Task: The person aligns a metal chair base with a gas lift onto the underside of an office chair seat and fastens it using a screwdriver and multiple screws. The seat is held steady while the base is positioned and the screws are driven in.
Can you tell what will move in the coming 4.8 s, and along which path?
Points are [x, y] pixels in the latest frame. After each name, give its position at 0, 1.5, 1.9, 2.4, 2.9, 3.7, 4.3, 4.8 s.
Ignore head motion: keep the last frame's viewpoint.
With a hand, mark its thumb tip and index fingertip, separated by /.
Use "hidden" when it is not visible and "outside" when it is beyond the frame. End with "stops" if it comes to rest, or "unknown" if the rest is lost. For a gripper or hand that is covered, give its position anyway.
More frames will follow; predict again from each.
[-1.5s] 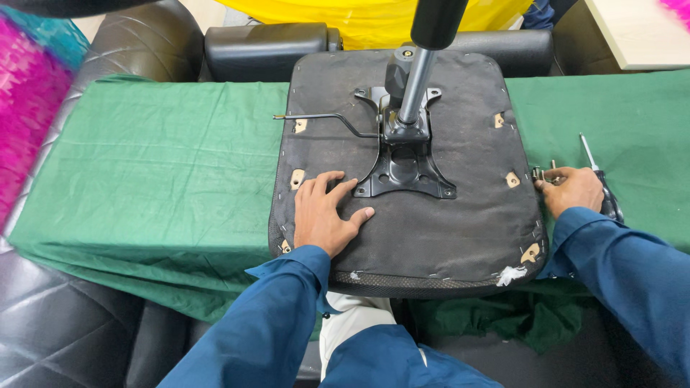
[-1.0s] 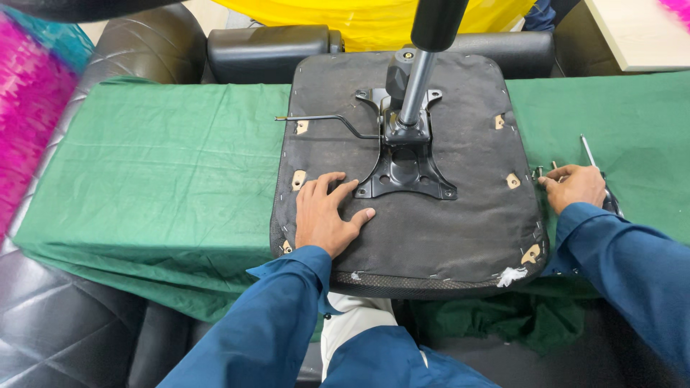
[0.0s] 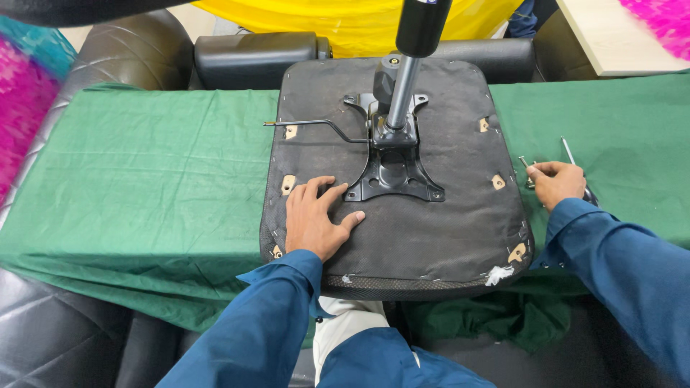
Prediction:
small silver screw: hidden [470, 196] [454, 187] [440, 195] [433, 192] [439, 193] stops
black-handled screwdriver: [579, 179] [579, 179] [579, 179] [579, 179] [579, 179] [579, 179] [588, 186] [520, 135]
right hand: [530, 169]/[536, 167] [469, 189]/[470, 179] [457, 182]/[460, 172] [442, 190]/[445, 181] [435, 194]/[439, 186] [469, 181]/[480, 183] [573, 209]/[594, 210] [554, 137]/[542, 150]

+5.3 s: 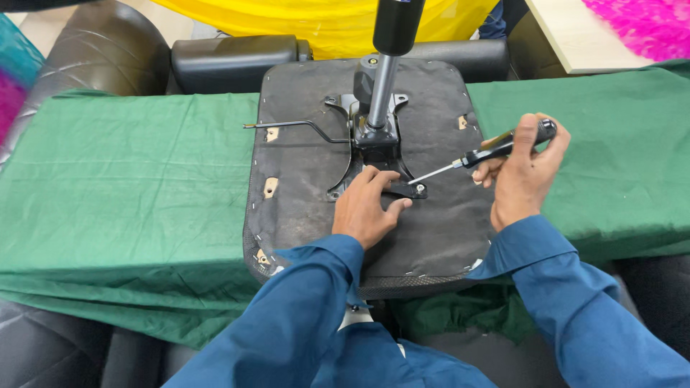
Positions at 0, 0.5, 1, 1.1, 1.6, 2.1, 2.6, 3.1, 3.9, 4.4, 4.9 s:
black-handled screwdriver: [485, 152] [481, 148] [473, 143] [472, 141] [459, 134] [455, 133] [455, 133] [460, 134] [466, 134] stops
left hand: [407, 202]/[395, 177] [429, 193]/[420, 189] [426, 188]/[419, 185] stops
right hand: [525, 118]/[535, 118] [479, 129]/[528, 96] [463, 128]/[506, 92] [461, 124]/[505, 83] [452, 108]/[474, 72] [448, 112]/[468, 79] [459, 107]/[477, 78] [469, 109]/[485, 77] [476, 112]/[494, 76] [470, 112]/[487, 79] [468, 110]/[487, 80]

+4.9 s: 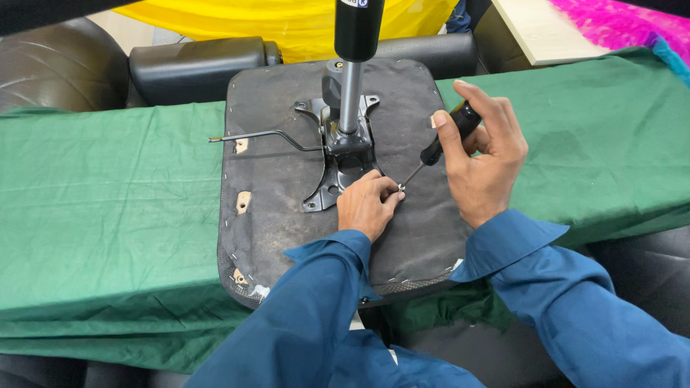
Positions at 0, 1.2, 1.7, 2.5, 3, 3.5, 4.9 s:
right hand: [438, 117]/[456, 86] [439, 109]/[455, 77] [422, 120]/[447, 73] [444, 122]/[452, 87] [443, 123]/[452, 80] [449, 122]/[452, 77] [434, 122]/[434, 88]

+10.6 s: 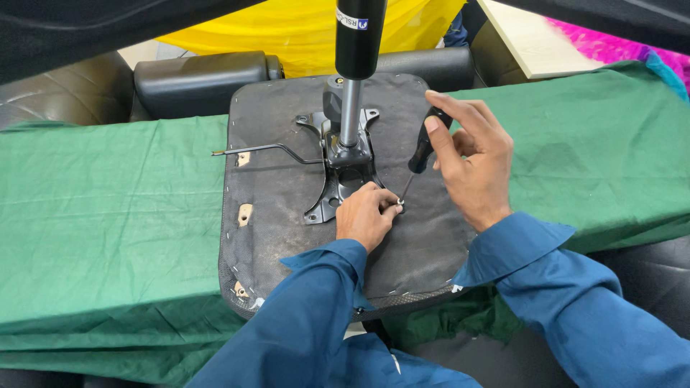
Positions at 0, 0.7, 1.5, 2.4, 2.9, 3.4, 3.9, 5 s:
left hand: [400, 208]/[396, 204] [397, 213]/[396, 202] [400, 219]/[396, 204] [401, 220]/[396, 201] stops
right hand: [431, 124]/[430, 96] [434, 128]/[429, 98] [416, 129]/[423, 101] [433, 127]/[436, 101] [440, 124]/[434, 102] [440, 128]/[436, 104] [437, 127]/[436, 98] [424, 124]/[426, 105]

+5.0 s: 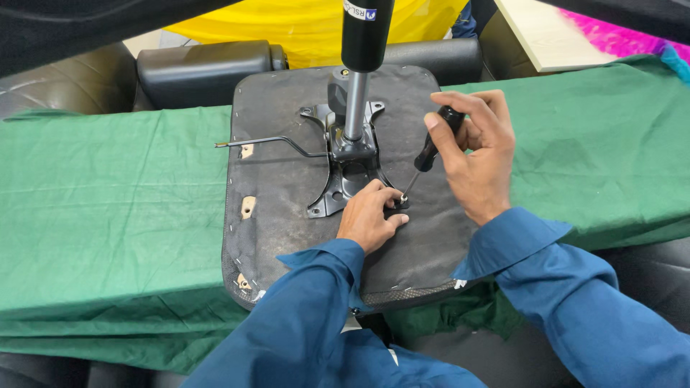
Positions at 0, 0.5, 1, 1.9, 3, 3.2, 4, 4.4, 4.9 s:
black-handled screwdriver: [428, 154] [427, 155] [431, 154] [431, 150] [432, 153] [434, 153] [437, 151] [442, 151] [434, 153]
left hand: [406, 219]/[401, 197] [406, 225]/[402, 196] [405, 226]/[401, 196] [405, 226]/[401, 196] [404, 228]/[401, 197] [403, 233]/[400, 197] [362, 214]/[354, 196] [326, 229]/[297, 187] [326, 232]/[297, 189]
right hand: [432, 117]/[434, 99] [433, 118]/[435, 94] [433, 120]/[441, 93] [439, 124]/[441, 93] [441, 121]/[442, 94] [462, 121]/[452, 88] [452, 125]/[455, 97] [476, 123]/[466, 90] [444, 119]/[444, 96]

